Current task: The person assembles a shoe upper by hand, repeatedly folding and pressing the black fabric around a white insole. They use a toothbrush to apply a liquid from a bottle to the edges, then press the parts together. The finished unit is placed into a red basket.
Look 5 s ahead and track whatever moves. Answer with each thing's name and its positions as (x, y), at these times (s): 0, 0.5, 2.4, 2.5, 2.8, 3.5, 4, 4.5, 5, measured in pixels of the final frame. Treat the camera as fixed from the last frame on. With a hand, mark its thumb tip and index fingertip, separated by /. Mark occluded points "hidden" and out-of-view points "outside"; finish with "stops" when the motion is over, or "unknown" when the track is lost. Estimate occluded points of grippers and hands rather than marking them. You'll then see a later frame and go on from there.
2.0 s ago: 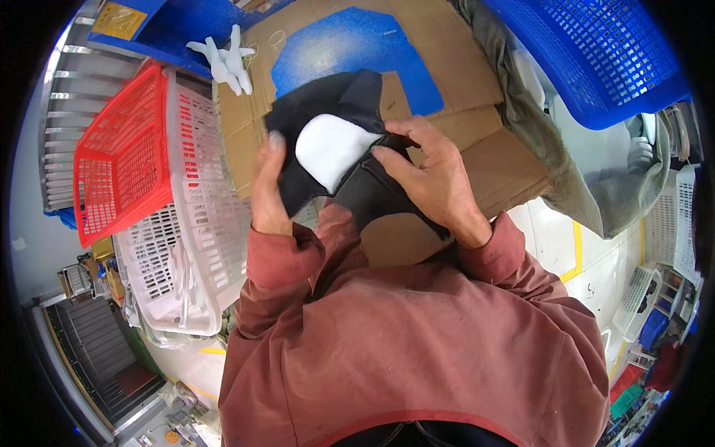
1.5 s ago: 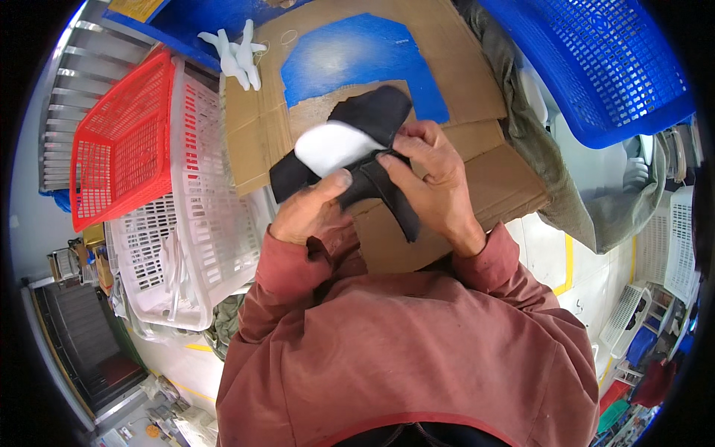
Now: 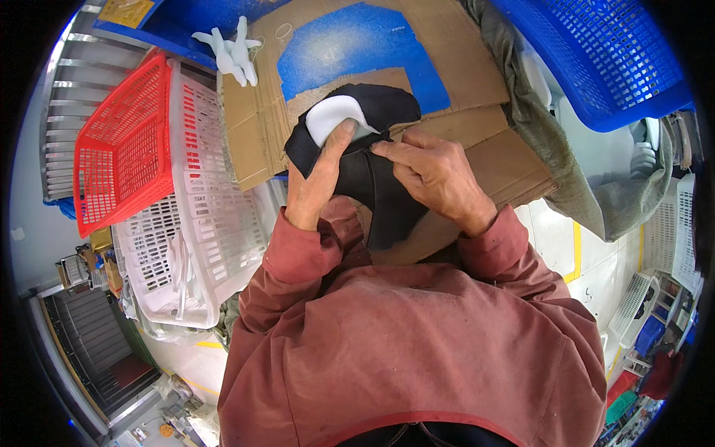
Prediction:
black shoe upper with white foam insert: (361, 154) (374, 160) (337, 173) (333, 173) (320, 176) (397, 170) (378, 175) (383, 184) (388, 190)
left hand: (346, 126)/(345, 117) (354, 138)/(351, 142) (352, 199)/(353, 179) (349, 195)/(350, 175) (344, 190)/(342, 165) (391, 196)/(412, 182) (393, 217)/(402, 204) (390, 231)/(399, 215) (382, 235)/(392, 219)
right hand: (400, 162)/(384, 150) (417, 152)/(398, 143) (388, 217)/(379, 199) (387, 220)/(379, 201) (385, 208)/(372, 189) (388, 169)/(372, 127) (397, 187)/(373, 157) (397, 187)/(371, 163) (400, 187)/(372, 168)

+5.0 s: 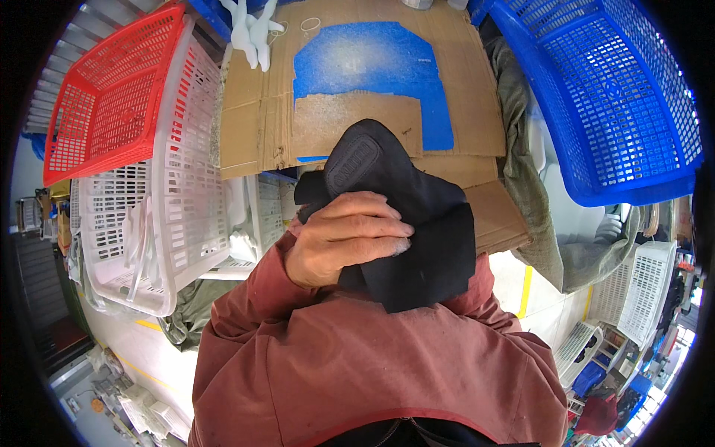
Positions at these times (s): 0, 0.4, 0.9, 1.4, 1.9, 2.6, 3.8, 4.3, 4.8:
black shoe upper with white foam insert: (393, 212) (392, 216) (391, 221) (393, 217) (383, 213) (383, 221) (383, 192) (380, 185) (382, 195)
left hand: (385, 256)/(399, 243) (379, 258)/(393, 243) (378, 263)/(392, 246) (375, 260)/(394, 246) (359, 185)/(352, 144) (376, 165)/(374, 144) (381, 202)/(370, 170) (348, 160)/(357, 142) (347, 168)/(353, 159)
right hand: (400, 210)/(375, 186) (397, 213)/(375, 191) (400, 217)/(381, 190) (406, 211)/(387, 188) (405, 219)/(388, 189) (408, 210)/(385, 194) (402, 187)/(400, 173) (417, 182)/(408, 175) (417, 180)/(407, 173)

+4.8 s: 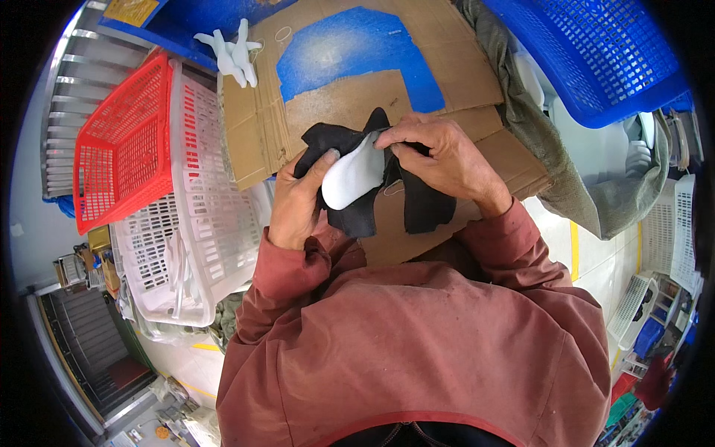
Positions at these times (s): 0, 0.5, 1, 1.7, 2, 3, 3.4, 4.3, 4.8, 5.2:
black shoe upper with white foam insert: (371, 173) (362, 180) (375, 166) (365, 176) (366, 123) (383, 189) (375, 186) (380, 167) (382, 165) (373, 165)
left hand: (332, 156)/(338, 147) (323, 167)/(323, 145) (344, 163)/(348, 135) (357, 157)/(335, 108) (349, 114)/(347, 70) (369, 164)/(366, 138) (358, 172)/(373, 155) (376, 170)/(381, 145) (363, 159)/(363, 136) (348, 164)/(356, 142)
right hand: (400, 150)/(388, 146) (380, 159)/(385, 138) (405, 134)/(402, 120) (381, 161)/(363, 149) (374, 109)/(359, 89) (368, 122)/(373, 115) (347, 110)/(352, 106) (358, 97)/(363, 94) (364, 102)/(368, 94) (359, 90)/(363, 85)

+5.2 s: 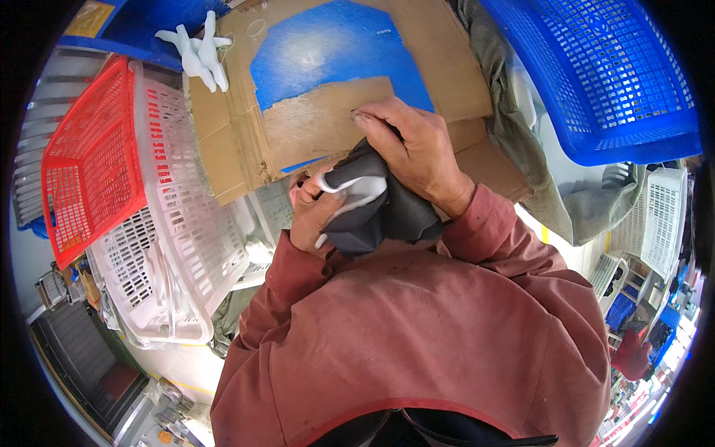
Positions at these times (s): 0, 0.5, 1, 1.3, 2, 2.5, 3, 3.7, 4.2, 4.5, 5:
black shoe upper with white foam insert: (371, 199) (376, 218) (393, 198) (386, 193) (357, 163) (361, 181) (366, 199) (340, 270) (362, 225) (373, 225) (395, 194)
left hand: (341, 192)/(346, 165) (345, 227)/(366, 182) (375, 206)/(376, 168) (365, 206)/(367, 159) (335, 183)/(332, 148) (334, 193)/(329, 165) (287, 171)/(296, 147) (364, 150)/(370, 155) (359, 128)/(366, 145) (371, 135)/(375, 150) (365, 191)/(360, 145)
right hand: (360, 123)/(363, 115) (354, 134)/(354, 128) (385, 108)/(385, 101) (361, 132)/(360, 121) (429, 129)/(405, 100) (405, 191)/(378, 176) (391, 203)/(389, 199) (365, 269)/(345, 265) (395, 220)/(357, 191) (416, 208)/(360, 186) (487, 172)/(400, 151)

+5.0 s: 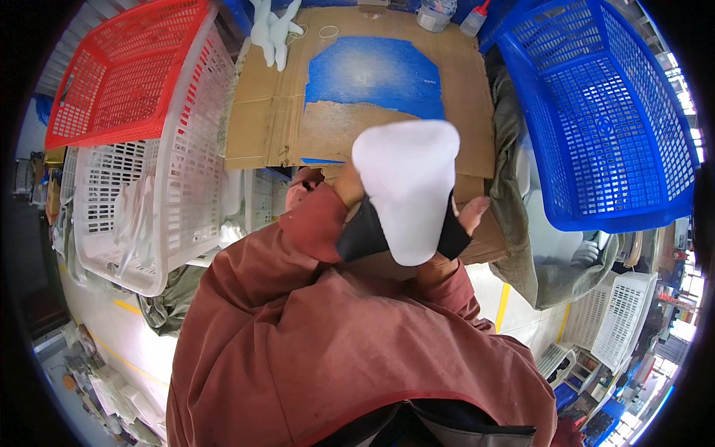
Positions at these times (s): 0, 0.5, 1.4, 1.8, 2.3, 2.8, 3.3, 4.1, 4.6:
black shoe upper with white foam insert: (407, 196) (411, 176) (432, 167) (434, 173) (435, 162) (445, 164) (423, 172) (413, 180) (424, 173)
left hand: (386, 180)/(391, 146) (389, 111)/(405, 113) (439, 135)/(422, 74) (492, 210)/(496, 141) (467, 262)/(501, 202) (403, 173)/(386, 139) (404, 159)/(395, 135) (426, 167)/(398, 96) (364, 117)/(350, 77)
right hand: (488, 199)/(420, 164) (499, 189)/(442, 149) (502, 174)/(442, 130) (502, 180)/(443, 135) (500, 184)/(445, 139) (509, 179)/(456, 131) (496, 174)/(431, 131) (471, 175)/(401, 138) (504, 177)/(437, 129)

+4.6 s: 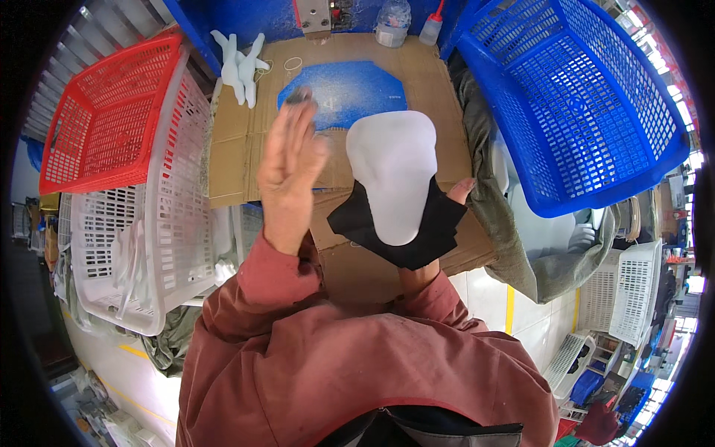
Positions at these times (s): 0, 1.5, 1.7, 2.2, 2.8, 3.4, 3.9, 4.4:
black shoe upper with white foam insert: (394, 190) (346, 206) (349, 206) (349, 210) (348, 194) (351, 186) (355, 198) (354, 198)
left hand: (322, 145)/(306, 108) (345, 201)/(347, 181) (346, 200)/(350, 182) (350, 193)/(353, 178) (339, 178)/(342, 163) (323, 173)/(325, 160) (326, 176)/(328, 162) (337, 188)/(337, 160)
right hand: (475, 179)/(401, 144) (355, 203)/(359, 184) (362, 196)/(365, 183) (367, 186)/(365, 179) (358, 193)/(363, 166) (371, 208)/(370, 165) (386, 194)/(376, 180) (384, 192)/(375, 181)

